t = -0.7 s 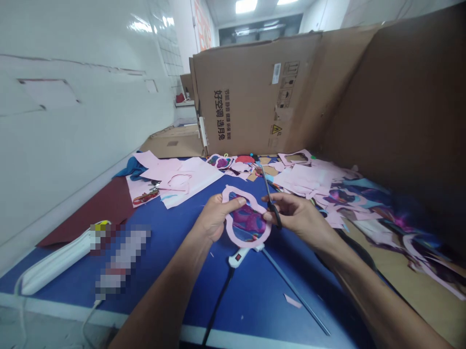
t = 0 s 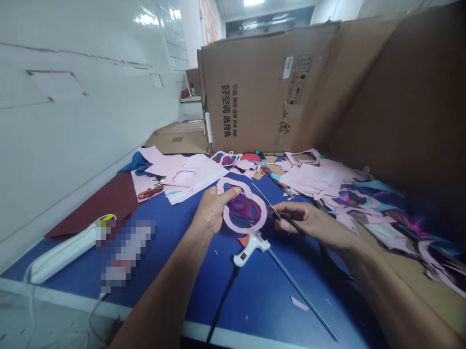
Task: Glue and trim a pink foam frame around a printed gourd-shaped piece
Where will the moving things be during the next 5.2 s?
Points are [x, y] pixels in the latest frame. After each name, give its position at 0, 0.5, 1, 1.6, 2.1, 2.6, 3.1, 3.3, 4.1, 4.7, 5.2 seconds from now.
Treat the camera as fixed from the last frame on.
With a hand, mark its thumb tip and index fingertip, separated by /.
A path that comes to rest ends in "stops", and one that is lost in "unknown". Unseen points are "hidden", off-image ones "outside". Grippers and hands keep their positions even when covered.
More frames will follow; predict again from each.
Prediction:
black-handled scissors: [277, 211] [277, 200] [278, 202] [274, 204] [272, 212] [273, 204] [277, 202] [274, 203] [282, 202] [282, 207] [282, 207]
left hand: [246, 189]/[239, 187] [243, 186]/[235, 183] [239, 186]/[229, 180] [239, 187]/[228, 182] [247, 193]/[237, 187] [247, 193]/[238, 187] [244, 187]/[235, 184] [245, 187]/[237, 187] [236, 177]/[232, 189] [237, 177]/[234, 187] [241, 178]/[236, 188]
right hand: [274, 226]/[267, 219] [274, 210]/[266, 203] [271, 214]/[267, 202] [269, 216]/[263, 206] [270, 225]/[258, 216] [271, 213]/[261, 208] [269, 209]/[267, 202] [268, 212]/[266, 203] [283, 212]/[282, 202] [286, 214]/[283, 208] [287, 215]/[283, 210]

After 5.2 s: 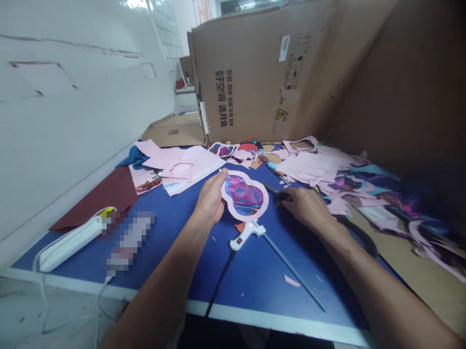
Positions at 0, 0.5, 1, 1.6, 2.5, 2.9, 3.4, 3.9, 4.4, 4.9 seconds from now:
gourd-shaped purple print with pink foam frame: [243, 195] [243, 195] [247, 191] [252, 204] [261, 216] [261, 214] [263, 214] [263, 209] [266, 213] [262, 205]
left hand: [234, 166]/[231, 176] [232, 165]/[231, 175] [239, 169]/[238, 176] [254, 191]/[249, 191] [259, 186]/[256, 202] [260, 199]/[255, 205] [265, 202]/[258, 206] [262, 199]/[257, 203] [263, 197]/[259, 202] [258, 190]/[251, 192]
right hand: [283, 202]/[279, 198] [277, 190]/[274, 192] [263, 190]/[268, 197] [264, 195]/[267, 201] [264, 198]/[269, 205] [271, 185]/[277, 204] [265, 192]/[269, 202] [264, 194]/[266, 200] [263, 196]/[264, 201] [268, 187]/[271, 197]

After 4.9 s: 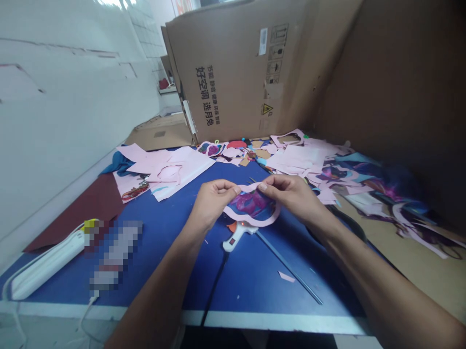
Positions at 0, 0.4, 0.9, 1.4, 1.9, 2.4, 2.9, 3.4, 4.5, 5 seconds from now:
gourd-shaped purple print with pink foam frame: [251, 204] [245, 187] [245, 181] [242, 175] [241, 172] [240, 169] [242, 168] [247, 172] [253, 174] [253, 172]
left hand: [246, 189]/[240, 192] [233, 178]/[226, 185] [228, 173]/[220, 184] [225, 170]/[218, 184] [234, 175]/[227, 184] [242, 186]/[241, 189] [245, 186]/[243, 187] [248, 189]/[248, 193] [246, 186]/[244, 193] [244, 185]/[243, 192]
right hand: [255, 185]/[260, 194] [272, 167]/[269, 189] [265, 174]/[269, 190] [261, 178]/[264, 191] [255, 183]/[259, 194] [252, 186]/[258, 194] [254, 185]/[258, 193] [248, 194]/[254, 197] stops

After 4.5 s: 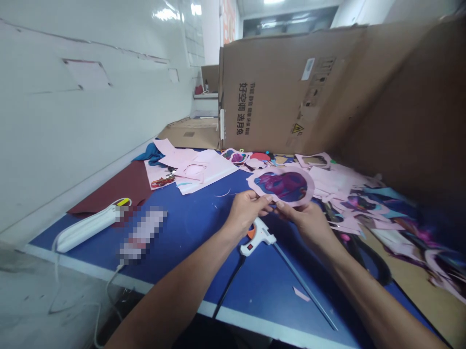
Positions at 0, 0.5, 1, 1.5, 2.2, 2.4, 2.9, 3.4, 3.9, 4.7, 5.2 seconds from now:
gourd-shaped purple print with pink foam frame: [282, 186] [283, 184] [286, 182] [283, 183] [283, 185] [280, 187] [288, 184] [281, 182] [293, 176] [281, 179] [280, 183]
left hand: [273, 196]/[271, 202] [272, 194]/[270, 200] [271, 199]/[268, 197] [269, 194]/[265, 199] [255, 177]/[251, 185] [253, 177]/[251, 185] [269, 188]/[262, 194] [265, 190]/[263, 197] [262, 187]/[263, 193] [280, 198]/[274, 195] [275, 195]/[271, 198]
right hand: [275, 202]/[276, 207] [275, 202]/[276, 205] [279, 198]/[281, 205] [275, 203]/[276, 205] [274, 203]/[277, 209] [273, 203]/[277, 209] [277, 200]/[280, 203] [276, 200]/[277, 203] [285, 195]/[287, 202] [280, 199]/[279, 205] [274, 202]/[274, 207]

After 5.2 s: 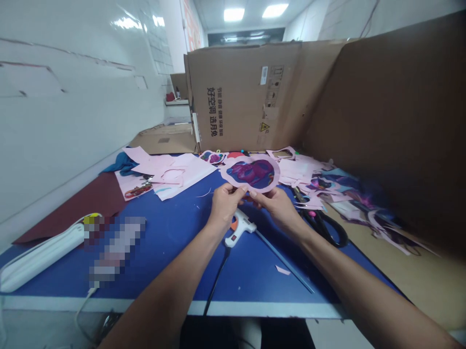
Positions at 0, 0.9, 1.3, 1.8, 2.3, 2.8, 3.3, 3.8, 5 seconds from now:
gourd-shaped purple print with pink foam frame: [251, 174] [249, 174] [248, 175] [245, 174] [244, 170] [247, 169] [249, 164] [249, 165] [249, 185]
right hand: [247, 191]/[249, 196] [248, 191]/[252, 195] [247, 192]/[250, 195] [260, 181]/[262, 188] [255, 186]/[258, 190] [253, 188]/[258, 192] [253, 187]/[256, 193] [251, 189]/[253, 193] [254, 186]/[258, 191]

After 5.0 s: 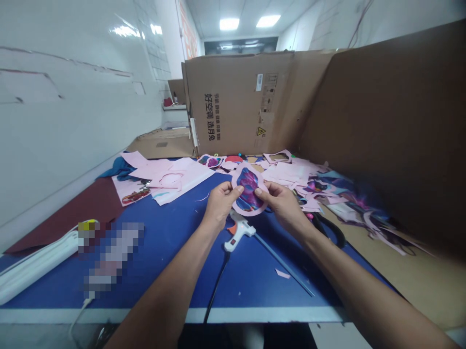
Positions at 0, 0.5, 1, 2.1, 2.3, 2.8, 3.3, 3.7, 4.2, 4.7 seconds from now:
gourd-shaped purple print with pink foam frame: [248, 189] [249, 200] [249, 204] [246, 200] [244, 197] [254, 183] [261, 184] [261, 184] [257, 189] [257, 193]
left hand: [246, 186]/[237, 193] [245, 185]/[235, 195] [244, 184]/[237, 193] [240, 181]/[234, 192] [238, 180]/[233, 190] [226, 173]/[227, 186] [223, 172]/[225, 185] [224, 172]/[226, 186] [227, 176]/[229, 188] [248, 193]/[251, 199]
right hand: [254, 190]/[257, 195] [254, 190]/[257, 196] [253, 191]/[257, 198] [252, 191]/[255, 199] [252, 191]/[257, 200] [265, 180]/[271, 192] [271, 179]/[276, 188] [276, 179]/[282, 179] [261, 189]/[261, 184] [260, 194]/[255, 191]

